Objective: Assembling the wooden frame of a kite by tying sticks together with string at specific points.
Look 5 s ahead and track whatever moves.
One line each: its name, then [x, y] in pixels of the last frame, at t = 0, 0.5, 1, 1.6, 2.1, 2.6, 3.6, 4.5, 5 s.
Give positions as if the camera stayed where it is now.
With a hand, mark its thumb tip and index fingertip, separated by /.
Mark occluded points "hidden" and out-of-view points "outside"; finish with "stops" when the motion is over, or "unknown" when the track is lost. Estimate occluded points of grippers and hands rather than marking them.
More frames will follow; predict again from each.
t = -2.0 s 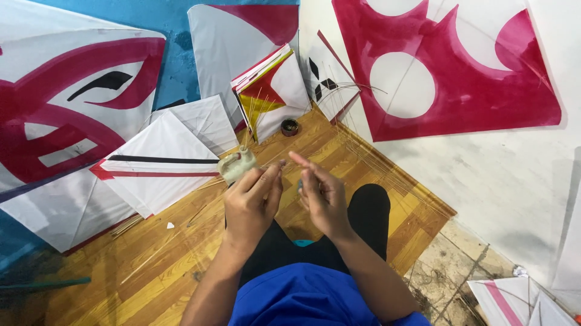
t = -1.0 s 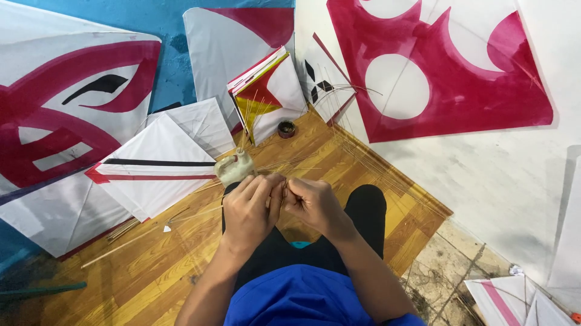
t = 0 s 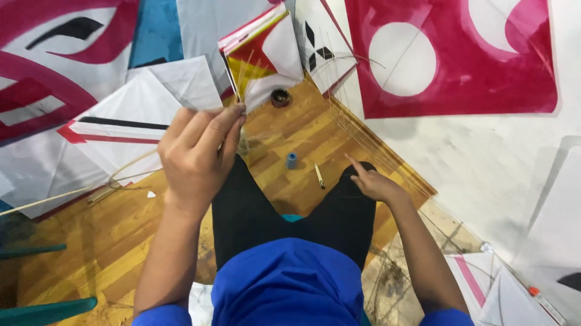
bamboo kite frame with string: [113, 179] [138, 167] [99, 124] [142, 64] outside outside outside stops
left hand: [240, 112]/[237, 107] [277, 104]/[275, 96] [342, 53]/[338, 53] [353, 30]/[383, 5] [311, 198]/[315, 203] [287, 200]/[289, 198] stops
right hand: [351, 178]/[346, 154] [361, 179]/[371, 162] [302, 197]/[292, 194] [307, 183]/[299, 185] [309, 156]/[299, 156] [311, 158]/[302, 160] stops

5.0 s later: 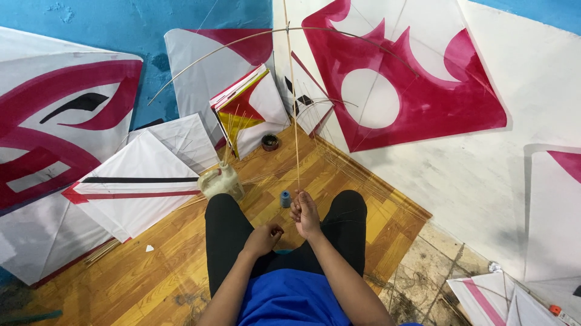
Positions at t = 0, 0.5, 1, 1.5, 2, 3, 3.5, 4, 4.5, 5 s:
bamboo kite frame with string: [290, 50] [289, 50] [288, 50] [287, 50] [289, 49] [274, 40] [253, 51] [270, 92] [274, 102] [273, 97]
left hand: [281, 233]/[282, 232] [280, 233]/[282, 231] [280, 233]/[282, 231] [280, 233]/[282, 231] [280, 233]/[282, 231] [266, 35]/[271, 25] [258, 54]/[264, 45] [267, 98]/[269, 94] [273, 108]/[277, 106] [273, 103]/[277, 102]
right hand: [302, 191]/[295, 193] [301, 190]/[294, 192] [301, 191]/[294, 192] [301, 190]/[294, 192] [301, 190]/[294, 192] [296, 200]/[289, 201] [338, 189]/[340, 183] [279, 101]/[280, 87] [281, 106]/[277, 99] [280, 100]/[277, 94]

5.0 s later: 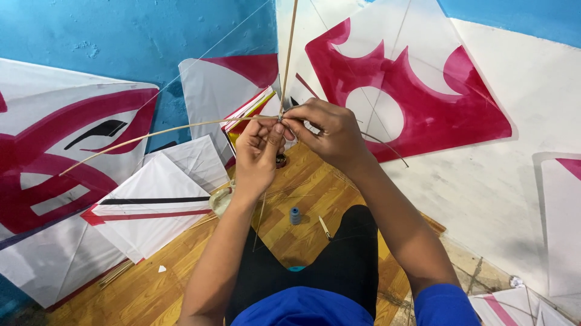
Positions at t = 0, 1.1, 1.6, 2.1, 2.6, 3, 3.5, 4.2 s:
bamboo kite frame with string: [280, 119] [237, 59] [233, 72] [208, 116] [223, 122] [222, 131] [212, 140] [223, 139]
left hand: [280, 124]/[284, 123] [246, 166]/[261, 143] [246, 136]/[238, 127] [205, 122]/[180, 113] [218, 108]/[212, 106] [217, 119]/[217, 116] [203, 123]/[204, 121] [219, 126]/[220, 124]
right hand: [286, 121]/[283, 116] [287, 200]/[276, 191] [297, 210]/[288, 209] [283, 252]/[301, 262] [270, 270]/[286, 272] outside/[256, 282] [256, 307]/[240, 297] [244, 313]/[235, 311]

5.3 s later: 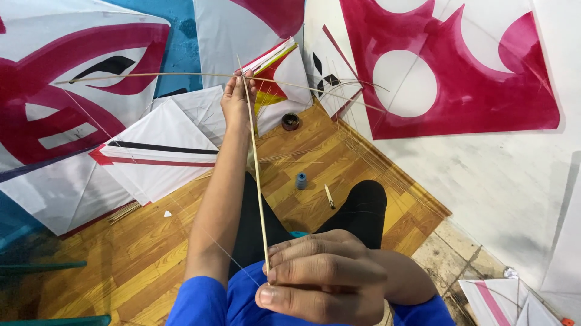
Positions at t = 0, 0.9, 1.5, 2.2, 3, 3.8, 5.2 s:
bamboo kite frame with string: [246, 91] [246, 90] [247, 90] [231, 63] [235, 68] [302, 44] [304, 90]
left hand: [240, 77]/[239, 73] [241, 78]/[239, 75] [244, 78]/[242, 73] [234, 65]/[220, 48] [240, 70]/[223, 51] [222, 130]/[203, 129] [306, 91]/[307, 84]
right hand: [268, 298]/[265, 295] [256, 302]/[260, 306] [278, 291]/[275, 293] [284, 206]/[282, 189] [289, 197]/[282, 197] [311, 152]/[306, 153] [295, 177]/[290, 178]

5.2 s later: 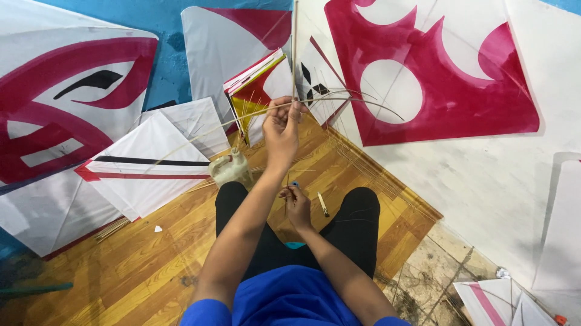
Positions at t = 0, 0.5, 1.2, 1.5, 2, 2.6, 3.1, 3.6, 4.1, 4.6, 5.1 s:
bamboo kite frame with string: [293, 102] [295, 108] [302, 115] [301, 114] [299, 111] [305, 91] [312, 86] [314, 85] [314, 74] [304, 34] [296, 33]
left hand: [295, 104]/[296, 97] [295, 107]/[297, 104] [306, 110]/[310, 114] [305, 110]/[307, 112] [300, 114]/[303, 111] [299, 146]/[304, 144] [289, 184]/[291, 177] [293, 214]/[290, 208] [289, 213]/[286, 208] [289, 197]/[290, 194] [289, 199]/[290, 195]
right hand: [287, 187]/[282, 188] [288, 190]/[284, 191] [288, 188]/[284, 189] [288, 188]/[284, 189] [287, 189]/[284, 189] [291, 187]/[288, 188] [295, 185]/[290, 184] [303, 180]/[298, 178] [301, 175]/[297, 173] [295, 155]/[291, 151] [293, 155]/[288, 151]

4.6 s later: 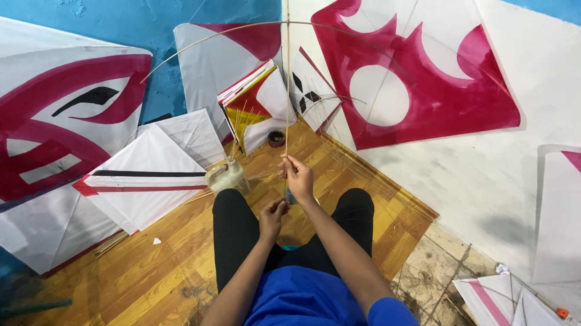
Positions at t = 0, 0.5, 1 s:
bamboo kite frame with string: [289, 43] [281, 43] [287, 66]
right hand: [286, 159]/[282, 155] [284, 159]/[279, 156] [299, 188]/[315, 181]

